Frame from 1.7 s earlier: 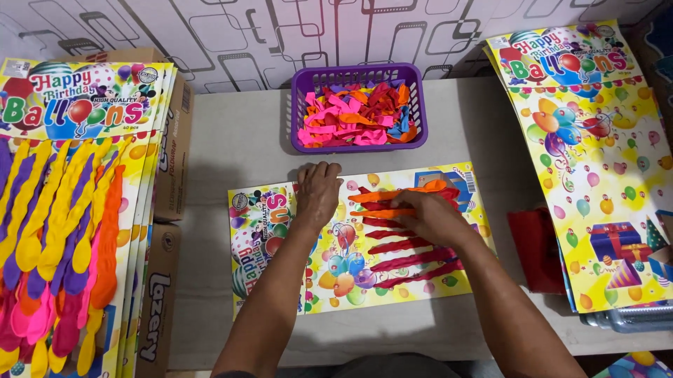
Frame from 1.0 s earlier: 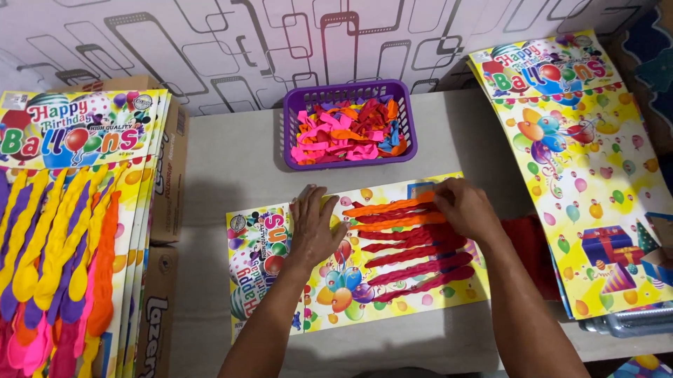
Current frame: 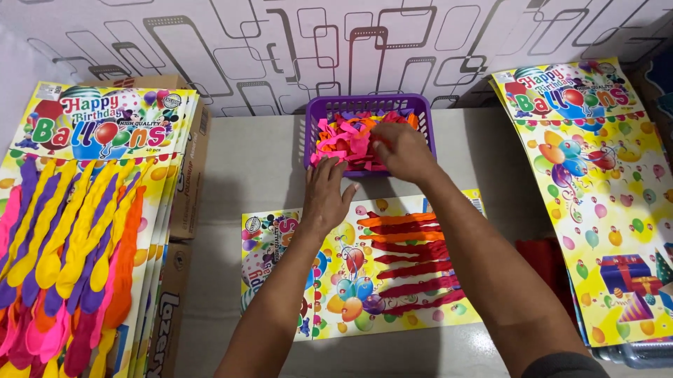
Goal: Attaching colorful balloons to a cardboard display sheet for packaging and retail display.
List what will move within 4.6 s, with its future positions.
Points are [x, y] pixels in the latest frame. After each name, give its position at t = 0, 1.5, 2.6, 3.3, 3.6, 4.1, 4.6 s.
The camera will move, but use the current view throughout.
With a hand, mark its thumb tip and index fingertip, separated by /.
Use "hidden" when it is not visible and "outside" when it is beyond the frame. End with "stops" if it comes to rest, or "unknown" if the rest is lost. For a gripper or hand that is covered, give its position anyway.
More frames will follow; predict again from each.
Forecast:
orange twisted balloon: [370, 125] [408, 231] [407, 250] stops
left hand: [357, 185]/[346, 165] [372, 240]/[366, 224] [346, 205]/[349, 205] [346, 208]/[351, 207] stops
right hand: [376, 144]/[371, 135] [372, 249]/[377, 235] [365, 257]/[364, 253] [364, 258]/[364, 254] [363, 257]/[365, 254] [360, 257]/[360, 253] [359, 258]/[359, 255]

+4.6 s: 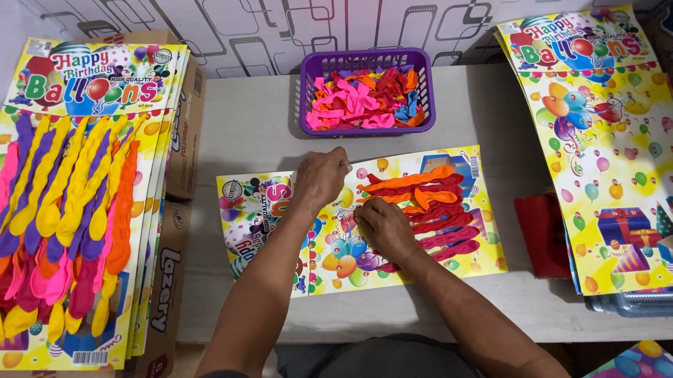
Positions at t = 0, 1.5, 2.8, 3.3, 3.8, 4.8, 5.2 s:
orange twisted balloon: hidden hidden hidden [418, 98] [414, 92] [386, 187] [397, 214]
left hand: [341, 165]/[346, 169] [353, 205]/[350, 182] [364, 154]/[357, 130] [365, 150]/[356, 133] [362, 149]/[354, 134] [345, 200]/[351, 191] [347, 221]/[355, 214]
right hand: [356, 217]/[356, 214] [396, 212]/[390, 200] [400, 119]/[400, 123] [416, 107]/[416, 93] [410, 79]/[414, 73] [424, 173]/[421, 167] [440, 206]/[435, 200]

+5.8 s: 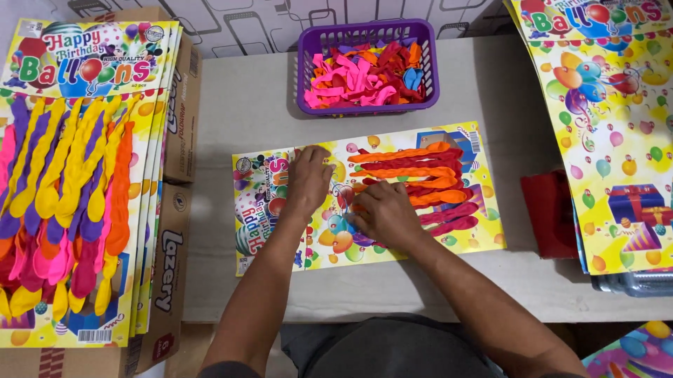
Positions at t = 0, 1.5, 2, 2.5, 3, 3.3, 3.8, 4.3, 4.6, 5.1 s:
yellow printed balloon display sheet: [364, 200] [355, 202] stops
orange twisted balloon: [417, 200] [416, 201] [416, 201] [414, 202] [416, 202] [413, 201] [411, 201] [411, 201] [410, 201] [390, 204]
left hand: [332, 166]/[330, 156] [333, 141]/[335, 144] [334, 140]/[337, 145] [332, 139]/[336, 145] [334, 140]/[338, 144] [332, 137]/[335, 142] [327, 141]/[330, 145] [325, 140]/[328, 142] [328, 141]/[330, 142] [328, 143]/[325, 139]
right hand: [354, 216]/[355, 205] [358, 208]/[357, 205] [357, 209]/[355, 205] [356, 211]/[353, 209] [358, 206]/[359, 204] [355, 211]/[353, 208] [351, 219]/[350, 213] [357, 211]/[350, 201] [353, 211]/[345, 204] [403, 189]/[397, 183]

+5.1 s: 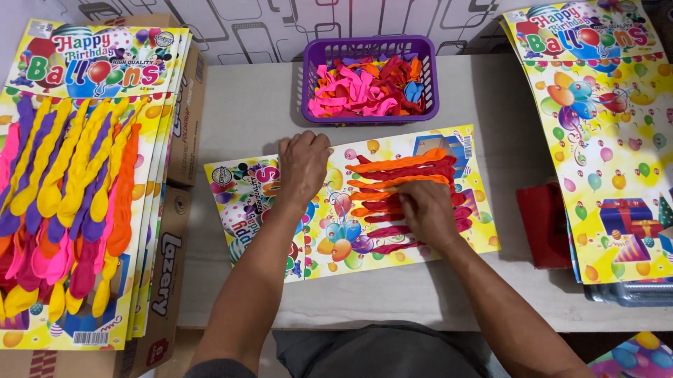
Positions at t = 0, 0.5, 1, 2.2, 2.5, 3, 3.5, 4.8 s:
orange twisted balloon: [389, 211] [402, 208] stops
orange twisted balloon: hidden hidden hidden hidden [386, 61] [387, 93] [388, 161] [401, 198]
left hand: [330, 149]/[327, 145] [333, 172]/[331, 160] [354, 209]/[344, 183] [365, 138]/[353, 116] [359, 116]/[355, 95] [382, 112]/[385, 99] [355, 159]/[358, 155] [325, 177]/[322, 160]
right hand: [402, 196]/[396, 191] [429, 196]/[426, 191] [424, 208]/[421, 199] [389, 92]/[381, 85] [412, 61]/[394, 50] [415, 88]/[402, 72] [421, 160]/[416, 149] [408, 190]/[396, 184]

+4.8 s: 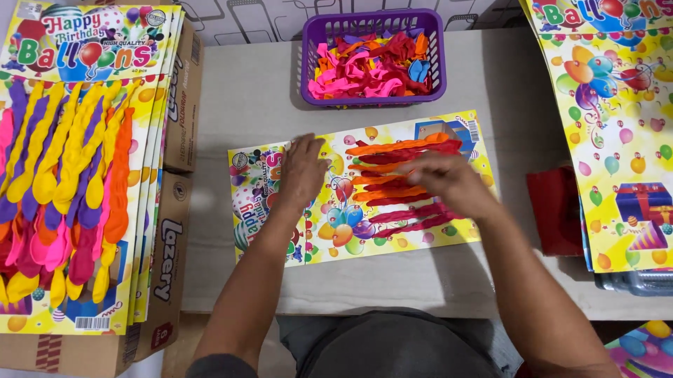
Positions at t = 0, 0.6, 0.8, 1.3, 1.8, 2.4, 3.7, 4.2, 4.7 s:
orange twisted balloon: [405, 183] [419, 194] [419, 193] [420, 195] [420, 195] [420, 195] [388, 206] [404, 205] [405, 202]
left hand: [327, 161]/[324, 143] [325, 140]/[319, 132] [324, 138]/[321, 135] [327, 133]/[324, 130] [329, 132]/[326, 128] [331, 131]/[328, 126] [333, 129]/[332, 124] [331, 134]/[328, 127] [340, 127]/[329, 115]
right hand: [412, 174]/[400, 167] [361, 216]/[358, 211] [361, 219]/[359, 213] [357, 222]/[354, 218] [354, 220]/[350, 218] [358, 218]/[355, 215] [390, 214]/[380, 196] [445, 200]/[439, 193] [434, 138]/[432, 129]

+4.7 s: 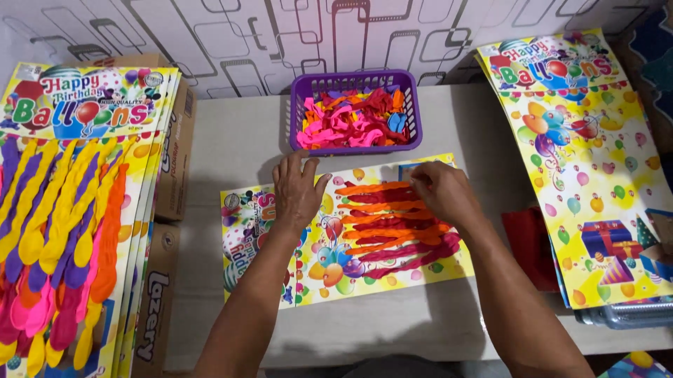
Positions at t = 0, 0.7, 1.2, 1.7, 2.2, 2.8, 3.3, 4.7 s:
orange twisted balloon: hidden [337, 101] [349, 91] [367, 177] [377, 225] [382, 257] [416, 250] [409, 254]
left hand: [327, 174]/[316, 164] [338, 141]/[328, 129] [332, 133]/[327, 120] [353, 179]/[352, 174] [360, 230]/[363, 219] [347, 266]/[353, 257] [344, 298]/[344, 264] [337, 282]/[344, 266]
right hand: [415, 183]/[413, 175] [353, 110]/[348, 104] [366, 101]/[353, 86] [382, 185]/[380, 175] [393, 231]/[390, 224] [418, 254]/[409, 251] [363, 279]/[361, 266] [363, 290]/[361, 281]

